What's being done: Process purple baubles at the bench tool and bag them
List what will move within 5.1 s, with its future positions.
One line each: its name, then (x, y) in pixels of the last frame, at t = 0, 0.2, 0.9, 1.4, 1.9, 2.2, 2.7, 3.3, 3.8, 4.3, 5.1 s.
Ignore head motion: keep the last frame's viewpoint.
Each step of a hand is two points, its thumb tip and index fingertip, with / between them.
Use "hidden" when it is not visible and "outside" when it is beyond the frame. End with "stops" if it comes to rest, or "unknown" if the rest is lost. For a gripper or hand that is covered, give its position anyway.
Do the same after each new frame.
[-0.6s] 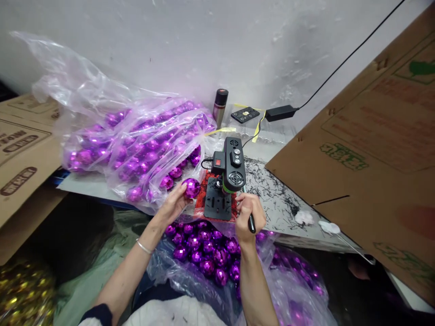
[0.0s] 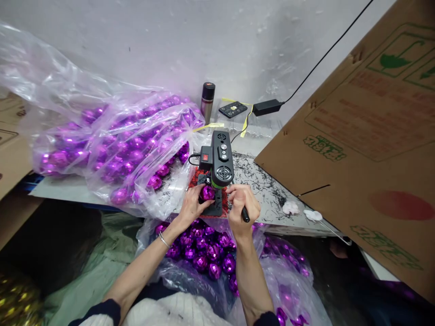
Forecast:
black-handled drill press lever: (245, 215) (244, 217) (233, 223) (233, 223) (232, 224) (228, 222) (241, 220) (238, 221) (238, 220) (246, 213) (243, 217)
purple faceted bauble: (207, 194) (210, 195) (211, 195) (211, 195) (212, 196) (212, 196) (206, 230) hidden hidden hidden hidden
purple faceted bauble: hidden hidden hidden hidden hidden hidden hidden hidden (174, 177) (199, 191) (211, 197)
left hand: (212, 200)/(207, 185) (214, 201)/(209, 186) (215, 201)/(210, 188) (216, 202)/(210, 188) (216, 202)/(211, 188) (216, 201)/(210, 188) (212, 244)/(208, 216) (163, 172)/(168, 166) (172, 174)/(175, 168) (204, 192)/(197, 185) (214, 205)/(207, 190)
right hand: (238, 193)/(225, 199) (237, 195)/(226, 202) (231, 207)/(221, 211) (232, 207)/(221, 211) (230, 208)/(221, 212) (227, 209)/(218, 213) (237, 198)/(226, 210) (235, 198)/(225, 211) (235, 199)/(224, 212) (241, 187)/(230, 204) (239, 194)/(227, 207)

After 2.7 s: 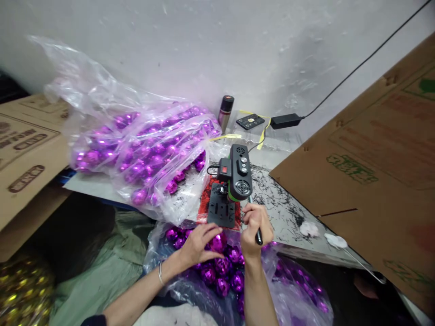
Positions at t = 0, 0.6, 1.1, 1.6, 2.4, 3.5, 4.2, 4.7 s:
black-handled drill press lever: (259, 236) (255, 236) (255, 235) (266, 229) (261, 233) (249, 238) (247, 238) (260, 233)
purple faceted bauble: hidden hidden (190, 183) (211, 199) (223, 207) stops
left hand: (221, 257)/(219, 227) (178, 177)/(183, 172) (189, 181)/(191, 175) (217, 202)/(209, 193) (225, 215)/(219, 200) stops
right hand: (255, 212)/(242, 224) (253, 212)/(241, 225) (253, 213)/(240, 225) (261, 202)/(247, 218) (258, 209)/(244, 220) (250, 219)/(236, 223) (249, 220)/(235, 224) (256, 210)/(242, 220)

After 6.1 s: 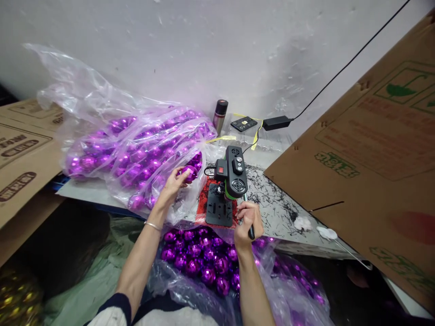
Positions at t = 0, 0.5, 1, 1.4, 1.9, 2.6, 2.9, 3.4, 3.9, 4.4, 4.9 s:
black-handled drill press lever: (251, 232) (262, 226) (257, 229) (247, 234) (247, 235) (239, 231) (261, 224) (252, 231) (253, 231) (263, 223) (260, 227)
purple faceted bauble: (188, 174) (214, 199) (222, 203) (222, 204) (223, 206) (223, 205) (221, 207) hidden hidden hidden hidden
purple faceted bauble: hidden (174, 177) (174, 177) (174, 177) (174, 177) (174, 177) (174, 177) (174, 177) (183, 171) (214, 199) (221, 202)
left hand: (191, 170)/(187, 168) (216, 200)/(210, 189) (224, 211)/(220, 196) (224, 212)/(220, 198) (224, 212)/(219, 198) (225, 211)/(220, 197) (222, 215)/(220, 199) (185, 188)/(190, 182) (185, 172)/(181, 166) (218, 204)/(212, 192) (223, 211)/(218, 196)
right hand: (250, 210)/(236, 219) (257, 201)/(244, 215) (253, 208)/(241, 217) (247, 216)/(234, 220) (246, 218)/(235, 221) (244, 218)/(232, 222) (257, 202)/(244, 214) (251, 210)/(238, 220) (252, 209)/(238, 219) (259, 199)/(245, 214) (255, 203)/(242, 215)

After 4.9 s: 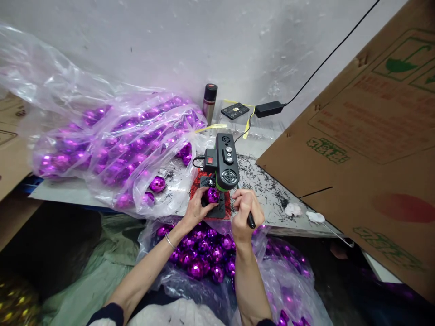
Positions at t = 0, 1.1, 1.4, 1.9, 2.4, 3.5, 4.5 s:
black-handled drill press lever: (251, 220) (238, 227) (237, 227) (248, 221) (243, 225) (251, 218) (246, 224)
purple faceted bauble: (158, 185) (158, 185) (158, 185) (158, 185) (158, 185) (204, 194) (213, 198)
left hand: (216, 203)/(210, 189) (218, 206)/(211, 191) (217, 206)/(211, 191) (217, 204)/(211, 190) (189, 225)/(193, 215) (206, 195)/(202, 187) (216, 202)/(212, 189)
right hand: (246, 196)/(233, 209) (235, 210)/(225, 213) (237, 209)/(227, 214) (244, 199)/(231, 210) (242, 203)/(229, 213) (247, 193)/(234, 208) (242, 202)/(229, 211)

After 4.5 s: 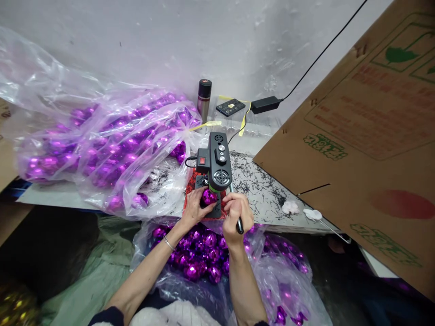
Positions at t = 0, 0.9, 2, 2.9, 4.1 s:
purple faceted bauble: (209, 197) (209, 199) (193, 250) hidden hidden
purple faceted bauble: (141, 200) (141, 200) (141, 200) hidden (191, 194)
left hand: (213, 201)/(208, 188) (213, 203)/(209, 190) (203, 267)/(201, 239) (150, 191)/(147, 192) (187, 191)/(190, 189)
right hand: (235, 203)/(223, 213) (231, 211)/(219, 215) (237, 204)/(223, 214) (236, 204)/(223, 213) (241, 194)/(228, 209)

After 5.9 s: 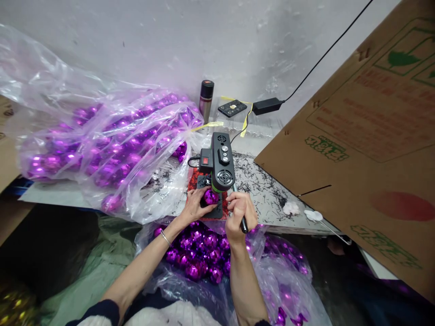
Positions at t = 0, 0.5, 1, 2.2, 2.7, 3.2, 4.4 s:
black-handled drill press lever: (243, 225) (236, 228) (235, 228) (245, 222) (239, 224) (237, 223) (241, 224)
purple faceted bauble: (211, 197) (211, 197) (211, 197) (207, 227) hidden hidden hidden
purple faceted bauble: (181, 149) (181, 149) (181, 149) (181, 149) (180, 152) (179, 150) (210, 196)
left hand: (217, 206)/(212, 190) (216, 206)/(213, 191) (216, 206)/(212, 191) (213, 232)/(210, 210) (178, 156)/(184, 147) (181, 145)/(180, 143) (214, 203)/(209, 188)
right hand: (240, 201)/(227, 212) (233, 209)/(222, 214) (233, 210)/(222, 215) (243, 197)/(229, 210) (239, 202)/(224, 210) stops

